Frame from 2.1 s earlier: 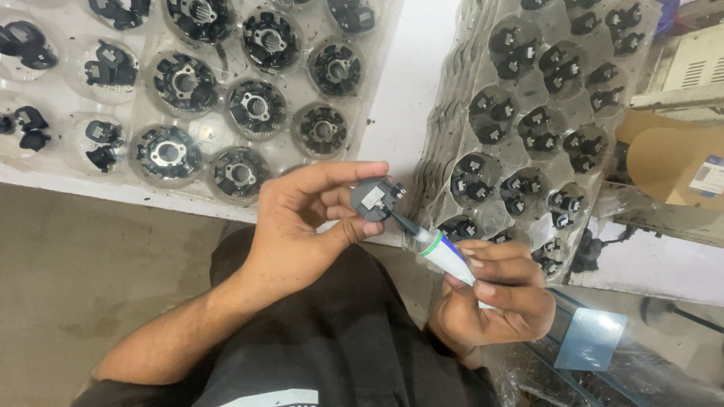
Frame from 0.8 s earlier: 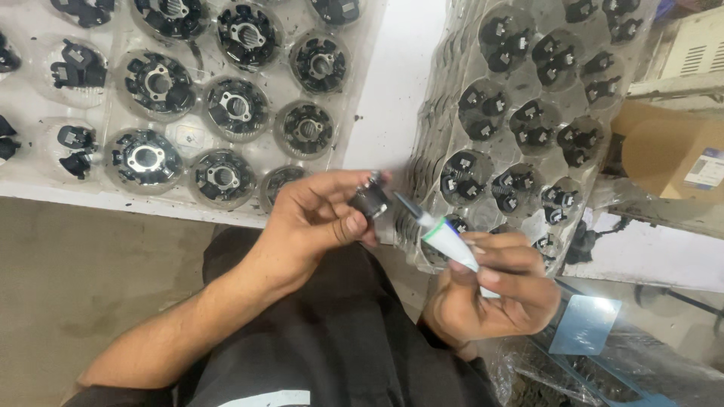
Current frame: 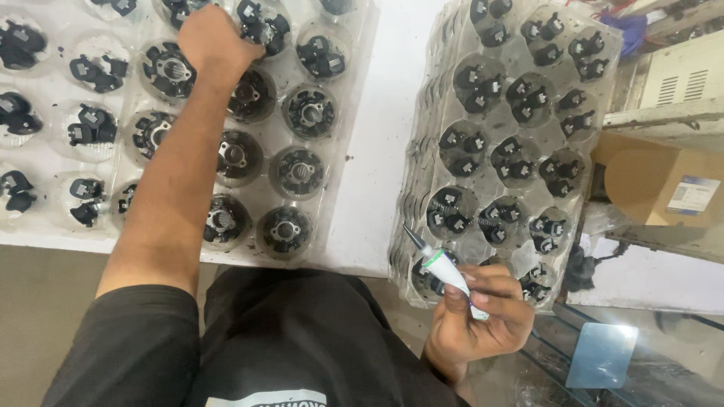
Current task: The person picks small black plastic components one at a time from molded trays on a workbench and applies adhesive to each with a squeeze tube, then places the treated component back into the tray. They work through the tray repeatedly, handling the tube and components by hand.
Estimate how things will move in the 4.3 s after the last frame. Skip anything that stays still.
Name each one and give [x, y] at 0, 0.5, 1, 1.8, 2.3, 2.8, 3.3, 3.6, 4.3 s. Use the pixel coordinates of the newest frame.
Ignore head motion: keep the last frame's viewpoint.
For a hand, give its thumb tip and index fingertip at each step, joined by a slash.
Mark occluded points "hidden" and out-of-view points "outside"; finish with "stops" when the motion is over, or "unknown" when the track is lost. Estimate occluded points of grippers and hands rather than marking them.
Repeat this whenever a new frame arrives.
white adhesive tube with black nozzle: [445, 270] [440, 267] [425, 276] [373, 225] [283, 239] [207, 272] [174, 274] [165, 273] [173, 262]
small black plastic component: hidden hidden hidden [255, 102] [208, 188] [135, 211] [124, 213] [112, 208] [129, 208]
left hand: [262, 47]/[233, 35] [269, 47]/[224, 30] [287, 15]/[285, 3] [267, 119]/[257, 88] [214, 210]/[202, 164] [147, 236]/[140, 180] [126, 242]/[129, 184] [118, 240]/[119, 180] [129, 235]/[140, 181]
right hand: [449, 281]/[481, 296] [445, 276]/[474, 291] [431, 286]/[456, 299] [383, 238]/[408, 242] [297, 250]/[327, 266] [220, 285]/[244, 314] [191, 284]/[206, 315] [184, 287]/[193, 314] [194, 276]/[209, 303]

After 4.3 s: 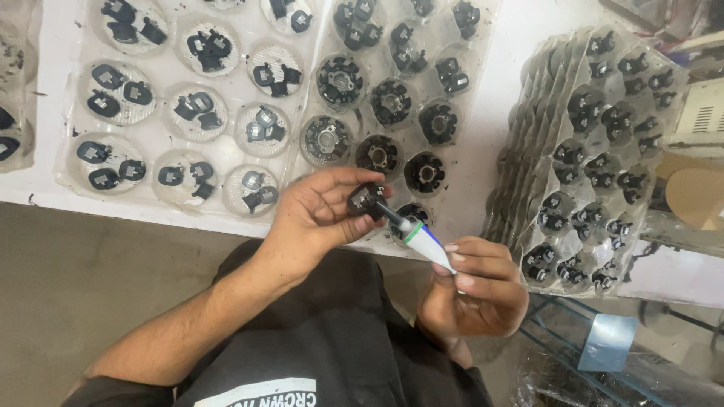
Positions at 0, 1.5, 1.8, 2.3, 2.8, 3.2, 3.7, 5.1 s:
white adhesive tube with black nozzle: [425, 244] [435, 231] [486, 235] [495, 261] [489, 248] [488, 250] [485, 254] [441, 249]
small black plastic component: [366, 200] [379, 198] [370, 104] [413, 38] [401, 45] hidden hidden hidden
left hand: [368, 222]/[376, 178] [367, 203]/[394, 185] [375, 122]/[373, 88] [421, 52]/[403, 35] [410, 60]/[388, 38] [417, 48]/[417, 33] [392, 76]/[408, 73] [389, 208]/[394, 162]
right hand: [444, 255]/[472, 275] [446, 236]/[472, 254] [494, 245]/[517, 265] [500, 270]/[521, 284] [492, 260]/[515, 270] [488, 260]/[511, 270] [485, 266]/[506, 276] [435, 256]/[464, 266]

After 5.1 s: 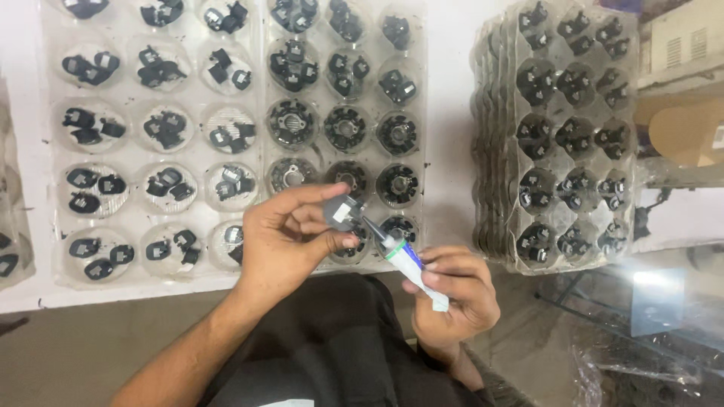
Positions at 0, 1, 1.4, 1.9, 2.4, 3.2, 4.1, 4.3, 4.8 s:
white adhesive tube with black nozzle: [407, 262] [398, 276] [398, 277] [400, 270] [412, 267] [417, 257] [467, 269] stops
small black plastic component: [342, 211] [333, 232] [334, 231] [344, 229] [362, 240] [361, 233] [359, 73] [359, 74] hidden
left hand: [350, 234]/[341, 191] [333, 252]/[331, 207] [338, 254]/[333, 207] [347, 250]/[349, 209] [354, 256]/[365, 222] [348, 242]/[364, 216] [352, 101]/[360, 86] [348, 105]/[358, 90] [359, 106]/[363, 81]
right hand: [405, 270]/[431, 275] [402, 275]/[426, 283] [406, 278]/[426, 288] [407, 270]/[428, 278] [418, 270]/[442, 277] [430, 263]/[452, 271] [476, 277]/[496, 287] [473, 273]/[493, 283] [475, 279]/[493, 289]

